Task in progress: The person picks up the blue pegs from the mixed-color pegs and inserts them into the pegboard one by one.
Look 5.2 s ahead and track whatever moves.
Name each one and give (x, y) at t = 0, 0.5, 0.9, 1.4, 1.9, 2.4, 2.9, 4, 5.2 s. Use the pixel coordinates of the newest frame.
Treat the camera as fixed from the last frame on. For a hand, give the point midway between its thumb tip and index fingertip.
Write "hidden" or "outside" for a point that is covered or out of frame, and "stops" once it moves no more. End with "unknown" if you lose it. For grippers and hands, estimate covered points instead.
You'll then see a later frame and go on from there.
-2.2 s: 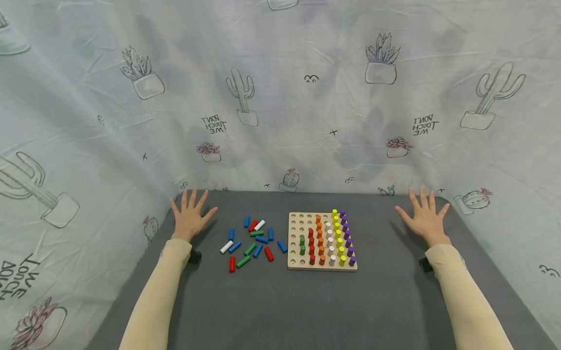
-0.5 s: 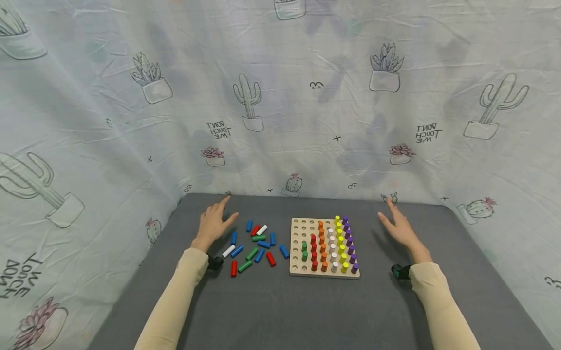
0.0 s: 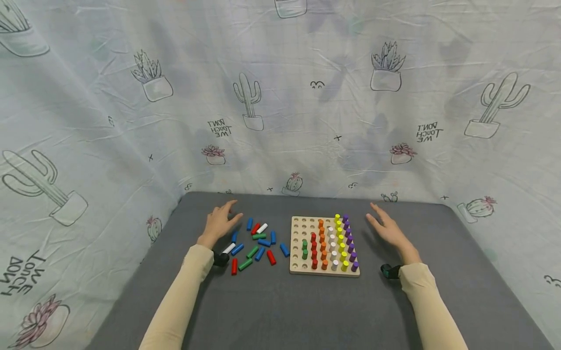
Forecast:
blue wooden peg: (250, 225) (250, 225) (250, 225) (250, 225) (250, 223) (250, 222) (250, 222) (253, 216) (265, 211)
left hand: (235, 209) (240, 213) (243, 217) (246, 221) (247, 223) (247, 223) (247, 223) (250, 217) (263, 212)

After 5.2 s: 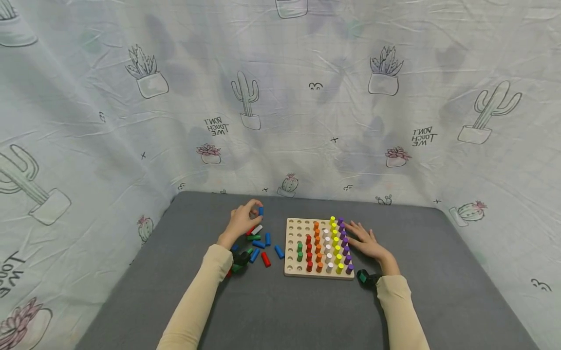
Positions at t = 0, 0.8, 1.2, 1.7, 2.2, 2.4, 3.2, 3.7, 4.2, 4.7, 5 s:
blue wooden peg: (260, 212) (269, 211) (273, 213) (278, 216) (283, 216) (284, 216) (289, 216) (290, 217) stops
left hand: (259, 213) (267, 212) (271, 214) (277, 217) (281, 217) (283, 217) (287, 217) stops

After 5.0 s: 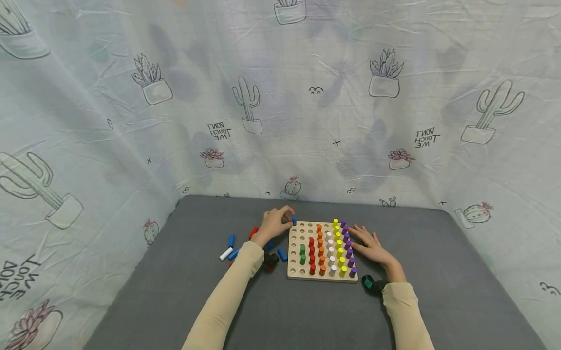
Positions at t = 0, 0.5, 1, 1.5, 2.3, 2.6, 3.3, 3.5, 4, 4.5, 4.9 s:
left hand: (291, 220) (287, 221) (282, 224) (280, 229) (279, 239) (279, 243) (280, 250) (280, 253) stops

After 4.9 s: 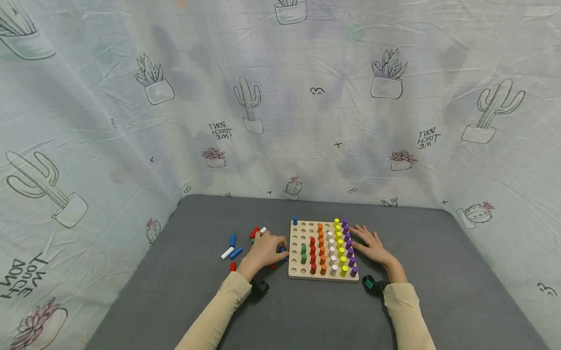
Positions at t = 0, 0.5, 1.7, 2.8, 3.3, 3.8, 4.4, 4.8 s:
blue wooden peg: (283, 251) (283, 249) (283, 238) (287, 229) (288, 227) (290, 223) stops
left hand: (285, 253) (283, 251) (284, 241) (288, 231) (289, 229) (289, 226) stops

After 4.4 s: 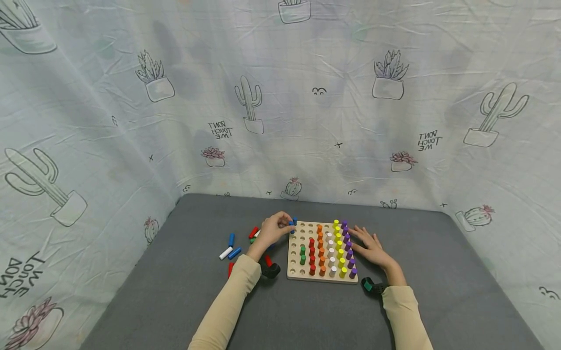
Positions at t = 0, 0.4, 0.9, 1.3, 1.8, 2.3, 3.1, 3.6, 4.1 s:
left hand: (290, 226) (292, 225) (293, 225) (293, 225) (294, 226) (293, 226) (286, 230) (280, 233) (275, 236)

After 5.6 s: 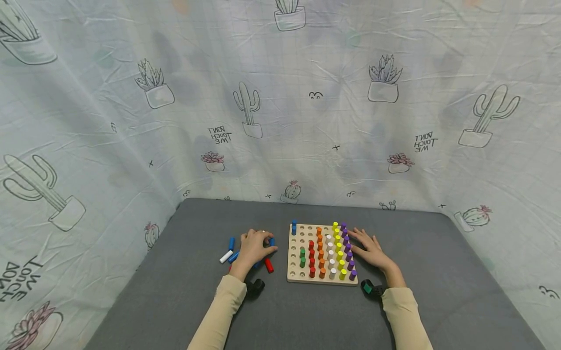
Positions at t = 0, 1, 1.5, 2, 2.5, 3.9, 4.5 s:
blue wooden peg: (272, 242) (275, 240) (277, 239) (279, 238) (282, 236) (290, 233) (293, 234)
left hand: (273, 244) (275, 242) (276, 241) (278, 241) (281, 239) (290, 235) (292, 236)

